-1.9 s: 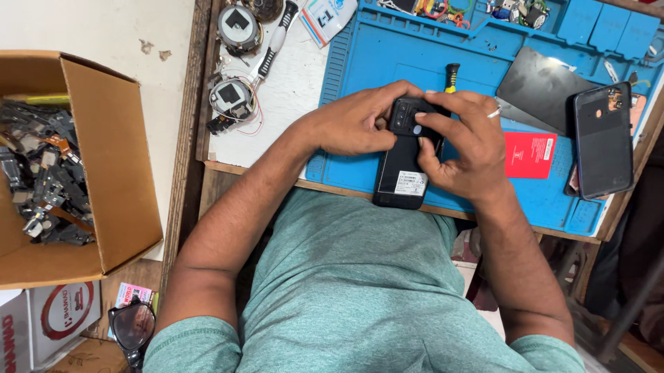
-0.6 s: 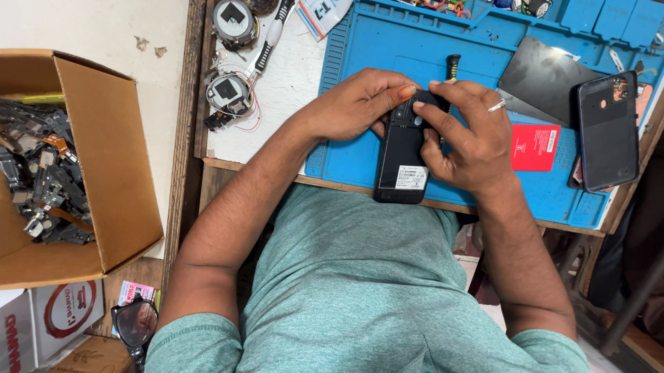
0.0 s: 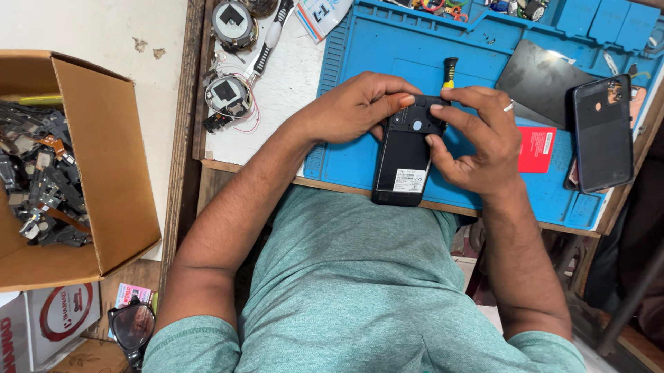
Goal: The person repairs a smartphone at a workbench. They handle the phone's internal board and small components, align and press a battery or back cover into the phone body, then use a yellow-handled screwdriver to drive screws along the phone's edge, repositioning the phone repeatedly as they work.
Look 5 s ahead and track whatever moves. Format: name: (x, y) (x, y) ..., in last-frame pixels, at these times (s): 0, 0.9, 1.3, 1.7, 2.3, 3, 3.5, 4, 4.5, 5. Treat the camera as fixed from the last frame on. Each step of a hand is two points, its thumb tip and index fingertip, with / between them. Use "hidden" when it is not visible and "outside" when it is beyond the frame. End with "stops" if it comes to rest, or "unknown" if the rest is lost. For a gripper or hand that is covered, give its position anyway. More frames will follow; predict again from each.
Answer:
black smartphone with open back: (408, 151) (409, 157) (410, 162) (410, 160) (405, 159) (405, 163) (408, 169) stops
left hand: (410, 97)/(425, 102) (411, 124)/(422, 116) (415, 130)/(425, 122) (413, 127)/(423, 120) (408, 139)/(422, 115) (408, 144)/(424, 118) (411, 151)/(426, 128) (411, 114)/(405, 121) (411, 109)/(404, 118) (410, 131)/(398, 130)
right hand: (428, 135)/(436, 110) (453, 119)/(448, 112) (451, 117)/(451, 123) (442, 137)/(441, 120) (431, 140)/(434, 113) (433, 142)/(433, 111) (437, 116)/(436, 123) (444, 120)/(444, 128) (452, 121)/(447, 128) (453, 124)/(448, 129)

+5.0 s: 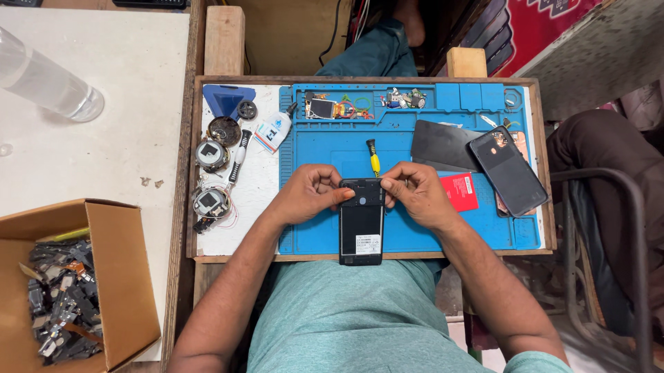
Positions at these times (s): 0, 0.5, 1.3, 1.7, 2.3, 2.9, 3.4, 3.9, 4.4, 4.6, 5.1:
black smartphone with open back: (362, 222) (363, 217) (360, 212) (347, 199) (335, 171) (343, 181) (364, 206) stops
yellow and black screwdriver: (376, 165) (376, 165) (376, 165) (376, 165) (376, 165) (403, 166) (450, 145) (430, 162) (420, 165) stops
left hand: (350, 193)/(343, 194) (354, 200)/(349, 197) (358, 221)/(372, 188) (348, 189)/(357, 177) (331, 160)/(338, 149) (342, 167)/(344, 139) (368, 215)/(370, 168) (381, 206)/(377, 184) (376, 195)/(369, 186) stops
right hand: (382, 180)/(381, 185) (376, 202)/(371, 189) (381, 197)/(379, 188) (377, 195)/(373, 179) (381, 172)/(385, 157) (405, 172)/(402, 145) (444, 151)/(447, 135) (419, 166)/(428, 151) (408, 170)/(418, 154) stops

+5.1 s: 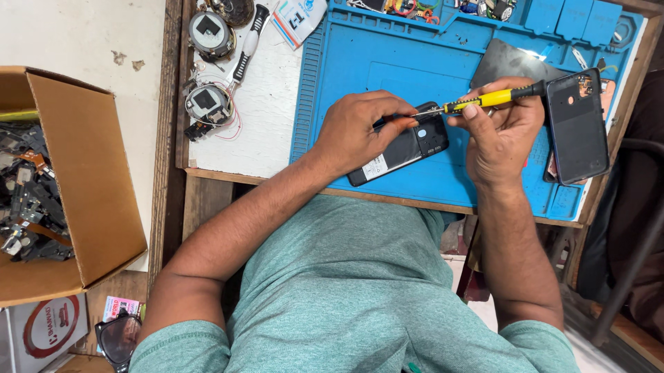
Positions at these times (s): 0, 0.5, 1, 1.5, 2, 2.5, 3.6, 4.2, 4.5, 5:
yellow and black screwdriver: (485, 100) (491, 104) (486, 115) (483, 120) (492, 109) (512, 107) (493, 113) (468, 106) (466, 110) (497, 117)
left hand: (414, 126)/(412, 118) (413, 125)/(412, 120) (413, 125)/(412, 120) (414, 125)/(411, 118) (412, 123)/(415, 115) (411, 120)/(411, 114) (404, 177)/(407, 169) (393, 178)/(403, 164) (410, 171)/(410, 160) (409, 176)/(409, 169)
right hand: (470, 105)/(491, 87) (475, 107)/(500, 96) (467, 115)/(495, 104) (462, 116)/(488, 106) (475, 108)/(500, 101) (497, 111)/(593, 81) (472, 111)/(545, 100) (458, 118)/(512, 95) (450, 125)/(490, 104) (448, 122)/(512, 101)

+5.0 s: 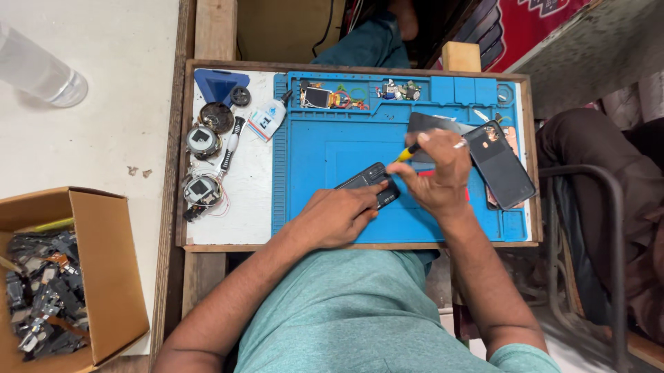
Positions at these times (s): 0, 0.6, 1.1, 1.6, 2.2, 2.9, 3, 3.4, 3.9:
yellow and black screwdriver: (406, 154) (408, 162) (407, 162) (408, 161) (405, 162) (405, 174) (404, 175) (400, 174) (398, 161)
left hand: (373, 216)/(374, 211) (368, 193)/(376, 194) (357, 177)/(356, 171) (361, 184)/(355, 181) (367, 190)/(356, 187) (369, 191)/(362, 186) (368, 191)/(362, 186) (370, 198)/(364, 180) (351, 184)/(359, 157)
right hand: (389, 168)/(423, 144) (396, 178)/(424, 154) (392, 181)/(425, 155) (397, 177)/(427, 151) (394, 169)/(423, 147) (398, 185)/(439, 162) (398, 184)/(438, 163) (395, 182)/(431, 164) (391, 166)/(422, 153)

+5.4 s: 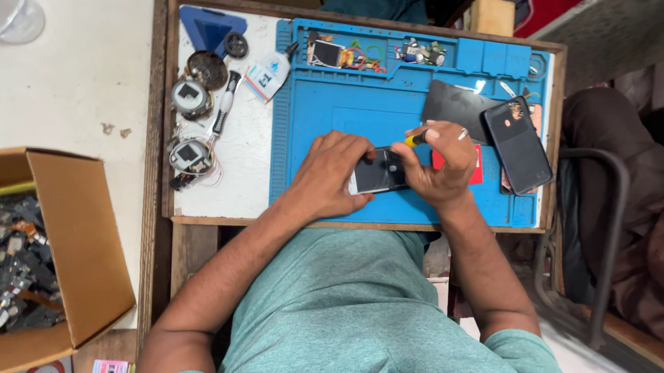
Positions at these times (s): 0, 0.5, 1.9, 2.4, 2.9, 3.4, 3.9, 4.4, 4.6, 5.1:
yellow and black screwdriver: (413, 140) hidden (410, 131) (413, 130) (435, 43) (466, 78) (425, 116) (426, 127) (419, 139) (437, 146)
left hand: (367, 199)/(371, 155) (366, 196)/(370, 148) (377, 194)/(382, 146) (373, 195)/(377, 148) (367, 193)/(372, 141) (375, 168)/(367, 135) (373, 160)/(368, 147) (371, 157)/(368, 151) (370, 157)/(367, 153) (373, 177)/(375, 128)
right hand: (389, 145)/(429, 133) (378, 148)/(390, 128) (396, 142)/(424, 121) (395, 140)/(433, 109) (412, 57)/(466, 19) (440, 90)/(524, 57) (406, 126)/(468, 97) (402, 136)/(471, 112) (394, 146)/(460, 128) (416, 150)/(473, 133)

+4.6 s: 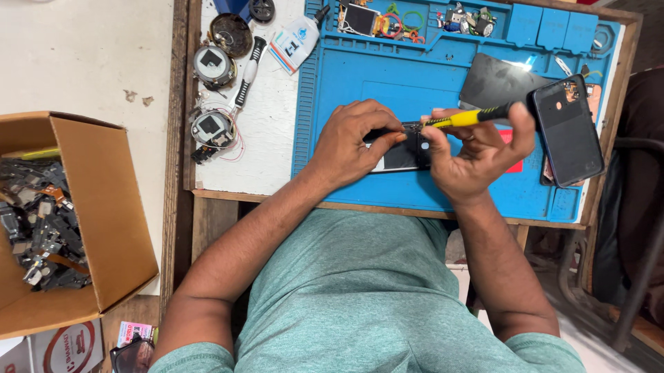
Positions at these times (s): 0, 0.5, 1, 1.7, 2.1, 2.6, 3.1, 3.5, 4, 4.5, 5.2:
yellow and black screwdriver: (460, 120) (479, 129) (464, 132) (466, 126) (454, 129) (461, 130) (459, 126) (463, 125) (478, 116) (509, 34) (471, 83)
left hand: (401, 138)/(398, 133) (402, 160)/(409, 106) (401, 163)/(410, 109) (399, 155)/(408, 111) (401, 147)/(412, 110) (399, 151)/(410, 113) (399, 150)/(408, 111) (397, 148)/(407, 109) (403, 188)/(413, 118) (405, 184)/(416, 121) (402, 142)/(398, 112)
right hand: (429, 127)/(511, 109) (454, 132)/(526, 117) (441, 138)/(500, 125) (434, 138)/(492, 115) (445, 138)/(490, 108) (444, 148)/(505, 118) (441, 143)/(493, 119) (440, 134)/(496, 113) (464, 120)/(524, 103) (490, 27)/outside (459, 80)/(522, 58)

